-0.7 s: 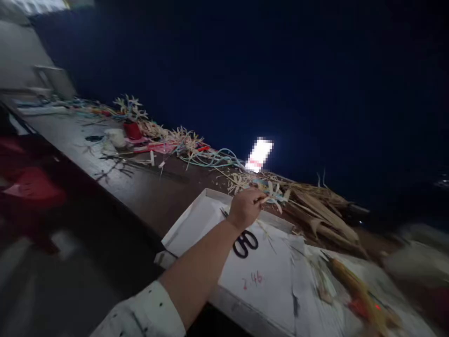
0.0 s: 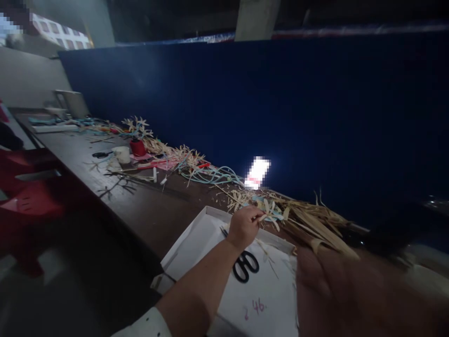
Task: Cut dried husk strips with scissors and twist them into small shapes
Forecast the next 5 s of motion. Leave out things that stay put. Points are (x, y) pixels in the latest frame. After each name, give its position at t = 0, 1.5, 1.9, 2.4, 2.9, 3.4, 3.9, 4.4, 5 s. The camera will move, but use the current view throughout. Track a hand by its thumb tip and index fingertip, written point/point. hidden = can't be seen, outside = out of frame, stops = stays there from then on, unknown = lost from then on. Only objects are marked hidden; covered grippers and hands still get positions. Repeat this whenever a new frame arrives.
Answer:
black-handled scissors: (241, 257) (241, 257) (241, 257) (241, 257) (241, 257) (236, 263) (234, 264) (240, 259) (256, 232)
small dried husk flower: (268, 214) (266, 213) (264, 212) (265, 216) (267, 215) (250, 199) (248, 199) (249, 199) (244, 194)
left hand: (262, 216)/(266, 216) (262, 215)/(265, 212) (258, 213)/(262, 212) (266, 215)/(266, 215) (267, 215)/(267, 213) (247, 200)/(248, 198) (245, 199)/(247, 197) (244, 202)/(249, 197) (240, 199)/(243, 193)

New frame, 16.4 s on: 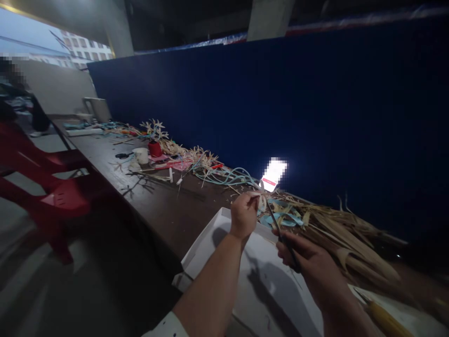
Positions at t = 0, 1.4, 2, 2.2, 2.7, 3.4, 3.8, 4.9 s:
black-handled scissors: (280, 234) (278, 240) (267, 242) (265, 243) (261, 249) (262, 247) (283, 233) (280, 237)
small dried husk flower: (262, 195) (260, 194) (261, 194) (262, 195) (268, 201) (270, 200) (262, 196) (261, 196)
left hand: (258, 198)/(261, 194) (256, 196)/(259, 193) (256, 197)/(259, 194) (257, 198)/(260, 194) (268, 204)/(270, 201) (267, 205)/(267, 200) (257, 199)/(258, 193) (256, 199)/(259, 193)
right hand: (278, 245)/(275, 231) (271, 243)/(282, 243) (269, 249)/(271, 246) (270, 251)/(269, 248) (267, 256)/(263, 251) (269, 255)/(265, 245) (281, 237)/(278, 224) (275, 241)/(276, 229)

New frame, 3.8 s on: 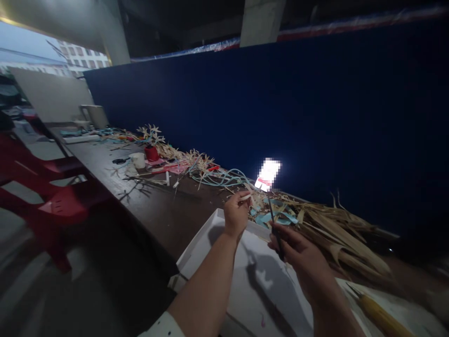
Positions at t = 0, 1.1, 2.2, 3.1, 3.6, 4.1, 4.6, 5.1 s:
right hand: (273, 235)/(271, 223) (267, 239)/(269, 228) stops

